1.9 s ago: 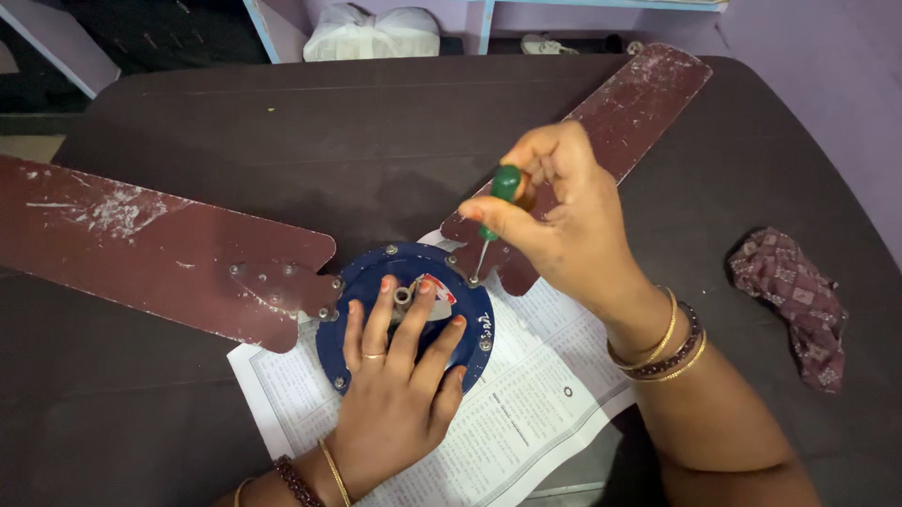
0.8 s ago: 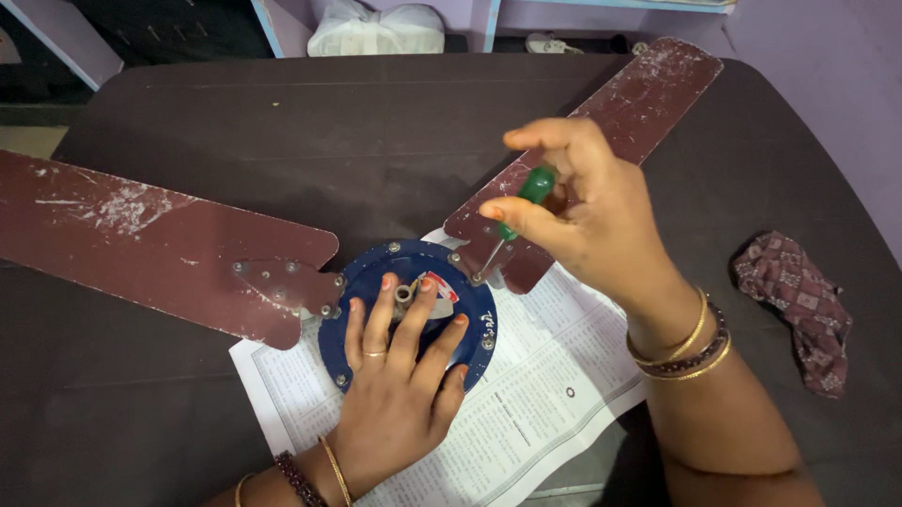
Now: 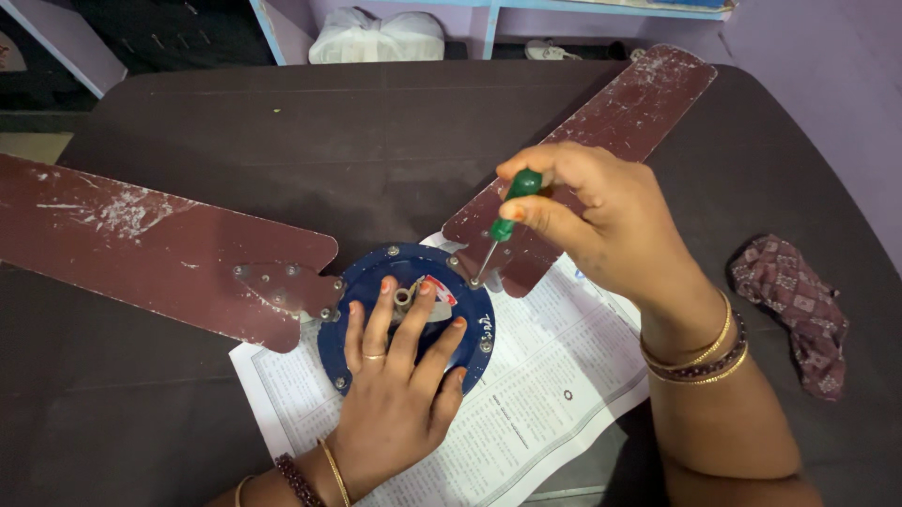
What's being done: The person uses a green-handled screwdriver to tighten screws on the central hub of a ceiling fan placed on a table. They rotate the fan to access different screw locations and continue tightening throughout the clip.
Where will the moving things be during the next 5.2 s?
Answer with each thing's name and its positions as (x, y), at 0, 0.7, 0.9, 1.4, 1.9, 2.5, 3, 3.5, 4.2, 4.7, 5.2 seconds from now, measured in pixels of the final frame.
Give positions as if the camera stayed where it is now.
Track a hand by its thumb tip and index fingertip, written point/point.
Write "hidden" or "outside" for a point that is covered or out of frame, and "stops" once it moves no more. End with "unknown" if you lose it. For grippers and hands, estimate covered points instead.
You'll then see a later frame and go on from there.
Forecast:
green-handled screwdriver: (507, 218) (496, 229) (502, 227) (502, 228) (498, 223) (492, 221) (501, 209) (504, 210) (523, 188) (875, 128) (822, 307)
ceiling fan with blue hub and maroon blades: (404, 321) (404, 321) (404, 321) (404, 321) (404, 321) (404, 321) (412, 328) (415, 328) (420, 326) (422, 313) (430, 316)
left hand: (459, 377)/(458, 325) (459, 376)/(458, 323) (458, 377)/(457, 325) (450, 396)/(460, 324) (450, 387)/(454, 323) (451, 383)/(455, 321) (428, 381)/(450, 332) (427, 369)/(427, 293) (451, 363)/(390, 278) (406, 333)/(349, 263) (404, 366)/(412, 334)
right hand: (509, 210)/(509, 173) (484, 230)/(487, 203) (499, 211)/(477, 187) (510, 223)/(483, 190) (501, 211)/(486, 183) (489, 212)/(479, 177) (497, 192)/(485, 137) (501, 205)/(500, 152) (514, 173)/(531, 132) outside (886, 320)/(869, 300)

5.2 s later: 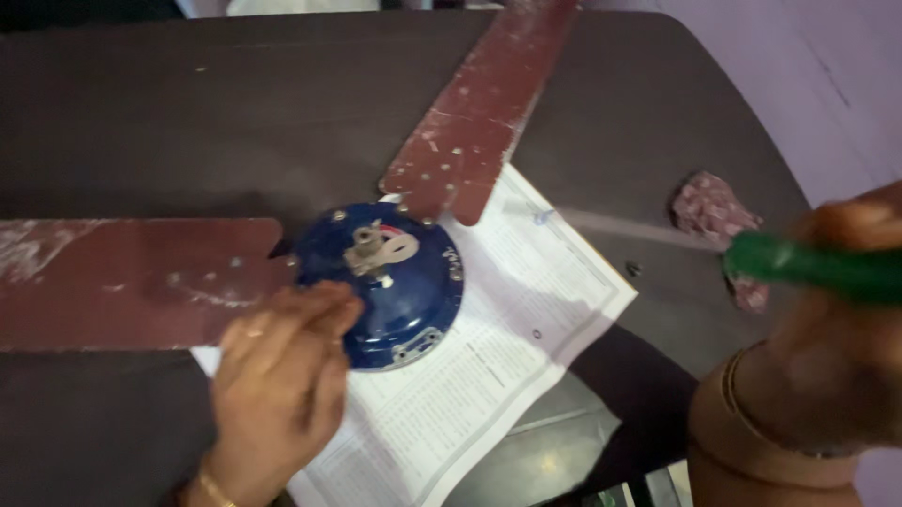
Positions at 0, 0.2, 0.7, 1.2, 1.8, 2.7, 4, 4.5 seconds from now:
green-handled screwdriver: (761, 258) (643, 297) (678, 244) outside (650, 233) (373, 245) (397, 292) (395, 289)
ceiling fan with blue hub and maroon blades: (378, 283) (376, 286) (366, 277) (340, 283) (340, 283) (340, 283) (362, 284) (358, 283)
maroon patterned cloth: (716, 225) (716, 225) (716, 225) (716, 225) (716, 225) (691, 183) (440, 369) (439, 314)
left hand: (344, 337)/(353, 302) (354, 350)/(367, 314) (412, 364)/(421, 330) (467, 415)/(487, 384) (533, 362)/(543, 326) (391, 312)/(384, 291) (370, 329)/(372, 289) (370, 328)/(368, 282)
right hand: (820, 267)/(806, 249) (660, 337)/(716, 292) (697, 249)/(762, 220) outside (698, 194)/(695, 180) (690, 169)/(670, 156) (424, 431)/(377, 401) (443, 375)/(411, 345)

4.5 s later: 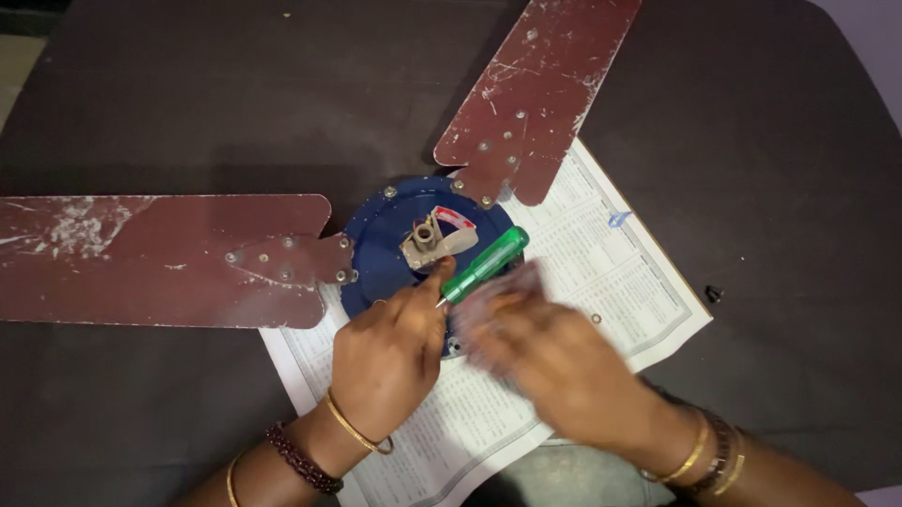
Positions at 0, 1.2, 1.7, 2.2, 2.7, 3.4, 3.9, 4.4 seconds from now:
green-handled screwdriver: (474, 273) (510, 318) (451, 387) (481, 380) (439, 324) (472, 320) stops
maroon patterned cloth: (500, 303) (742, 148) (654, 186) stops
left hand: (442, 308)/(448, 262) (478, 336)/(491, 308) (447, 371)/(454, 359) (459, 374)/(462, 364) (420, 356)/(425, 325) (446, 357)/(411, 338) (436, 353)/(407, 331) (437, 354)/(408, 328)
right hand: (511, 370)/(484, 334) (768, 184)/(808, 123) (771, 284)/(770, 275) (658, 317)/(658, 318) (607, 323)/(618, 320) (493, 329)/(492, 316) stops

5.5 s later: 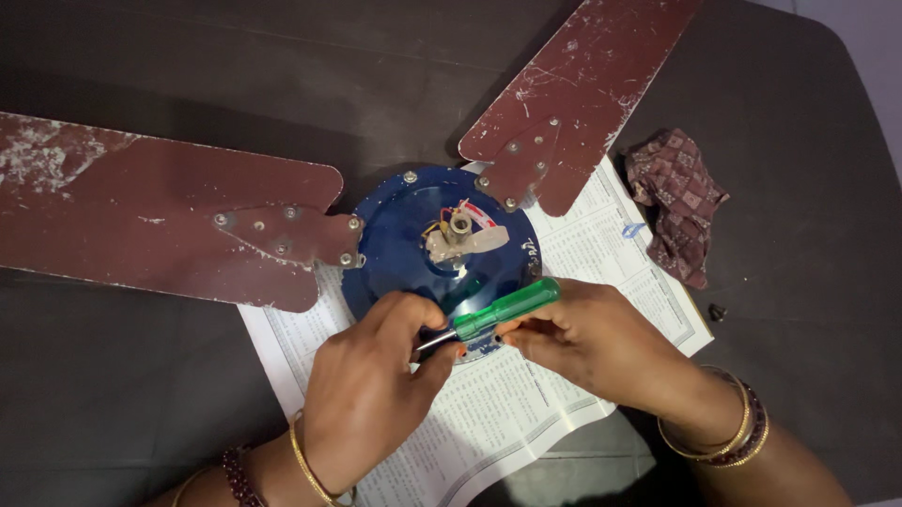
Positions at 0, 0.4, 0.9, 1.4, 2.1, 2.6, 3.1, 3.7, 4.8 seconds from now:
green-handled screwdriver: (489, 315) (489, 314) (489, 315) (491, 317) (539, 409) (463, 374) (540, 387) (481, 324) (489, 295)
left hand: (454, 353)/(428, 325) (455, 352)/(429, 326) (456, 352)/(430, 326) (457, 352)/(433, 326) (498, 413)/(492, 409) (443, 391)/(444, 391) (506, 400)/(504, 393) (457, 364)/(463, 349) (459, 342)/(452, 341)
right hand: (509, 343)/(504, 324) (509, 342)/(502, 323) (508, 346)/(497, 326) (509, 347)/(500, 328) (731, 290)/(728, 271) (766, 315)/(768, 298) (750, 305)/(755, 295) (595, 296)/(586, 282) (505, 356)/(488, 337)

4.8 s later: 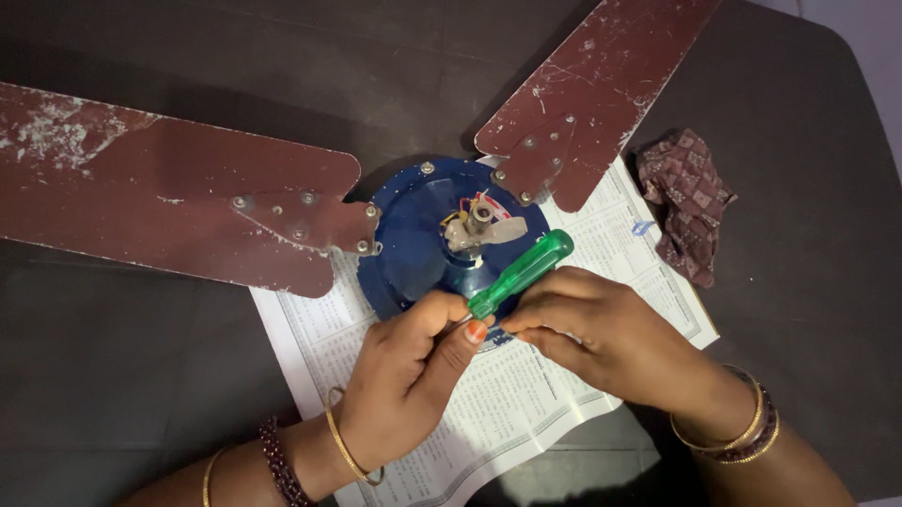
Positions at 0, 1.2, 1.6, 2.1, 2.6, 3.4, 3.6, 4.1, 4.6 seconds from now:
green-handled screwdriver: (509, 283) (512, 291) (584, 336) (798, 285) (663, 298) (636, 287) (630, 290) (628, 294) (614, 299)
left hand: (479, 328)/(471, 328) (480, 335)/(472, 335) (525, 365)/(520, 347) (521, 354)/(544, 302) (519, 337)/(513, 323) (520, 338)/(511, 330) (519, 337)/(510, 328) (531, 345)/(515, 329) (529, 344)/(515, 327)
right hand: (522, 345)/(506, 326) (544, 350)/(535, 316) (610, 375)/(604, 266) (791, 304)/outside (646, 323)/(723, 232) (624, 312)/(683, 232) (619, 327)/(666, 235) (618, 320)/(653, 241) (620, 333)/(653, 252)

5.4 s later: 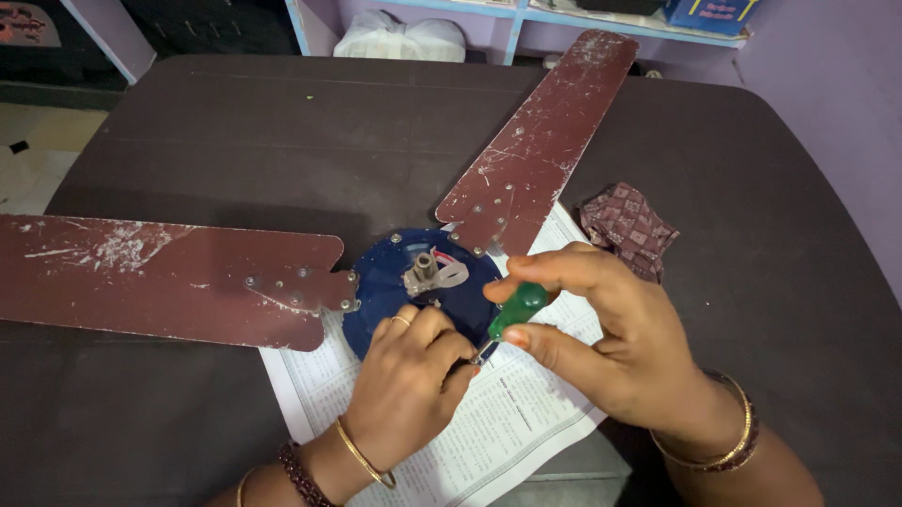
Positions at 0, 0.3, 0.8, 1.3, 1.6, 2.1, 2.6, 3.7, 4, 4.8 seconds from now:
green-handled screwdriver: (510, 315) (506, 324) (509, 319) (507, 321) (508, 323) (502, 314) (551, 286) (533, 297) (533, 295) (521, 298)
left hand: (473, 373)/(467, 360) (470, 374)/(466, 362) (468, 374)/(474, 356) (475, 359)/(485, 348) (479, 358)/(482, 350) (479, 355)/(483, 352) (471, 380)/(485, 346) (457, 361)/(477, 347) (457, 360)/(479, 347) (472, 372)/(478, 357)
right hand: (517, 341)/(518, 271) (510, 361)/(508, 291) (519, 340)/(521, 280) (519, 348)/(500, 285) (489, 361)/(492, 291) (506, 330)/(495, 269) (560, 306)/(567, 245) (538, 319)/(541, 260) (537, 318)/(544, 257) (524, 323)/(525, 264)

